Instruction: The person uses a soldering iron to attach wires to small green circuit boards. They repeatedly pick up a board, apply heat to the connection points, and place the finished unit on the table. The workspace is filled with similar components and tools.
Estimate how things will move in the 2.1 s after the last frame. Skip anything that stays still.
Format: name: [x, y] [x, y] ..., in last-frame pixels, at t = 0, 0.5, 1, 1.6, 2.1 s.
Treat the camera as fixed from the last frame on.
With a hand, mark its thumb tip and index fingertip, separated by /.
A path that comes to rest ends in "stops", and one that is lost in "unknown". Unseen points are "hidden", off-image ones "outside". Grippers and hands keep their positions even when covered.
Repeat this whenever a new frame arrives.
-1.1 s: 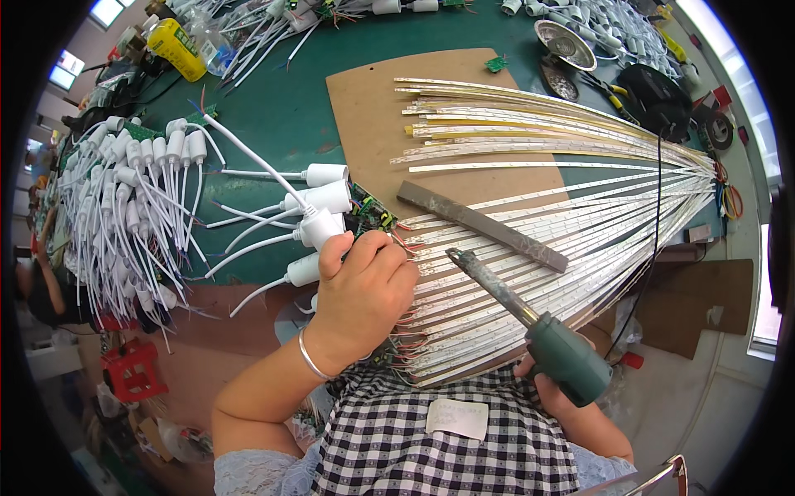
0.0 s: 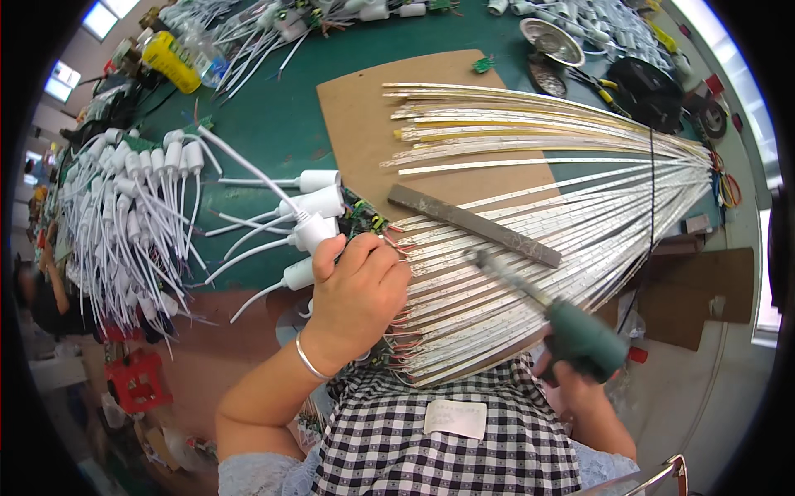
green soldering iron: [566, 325] [708, 112] [571, 81] [580, 79] [580, 79]
dark flat metal bar: [475, 226] [475, 226] [475, 226] [471, 218] [443, 128]
white lamp socket with cable and circuit board: [316, 231] [299, 234] [298, 281] hidden hidden
left hand: [397, 281]/[400, 276] [396, 275]/[398, 272] [396, 308]/[395, 300] [373, 256]/[370, 219] [379, 292]/[368, 247]
right hand: [555, 364]/[555, 322] [718, 113]/[704, 103] [592, 70]/[584, 83] [484, 233]/[486, 209] [471, 143]/[473, 121]

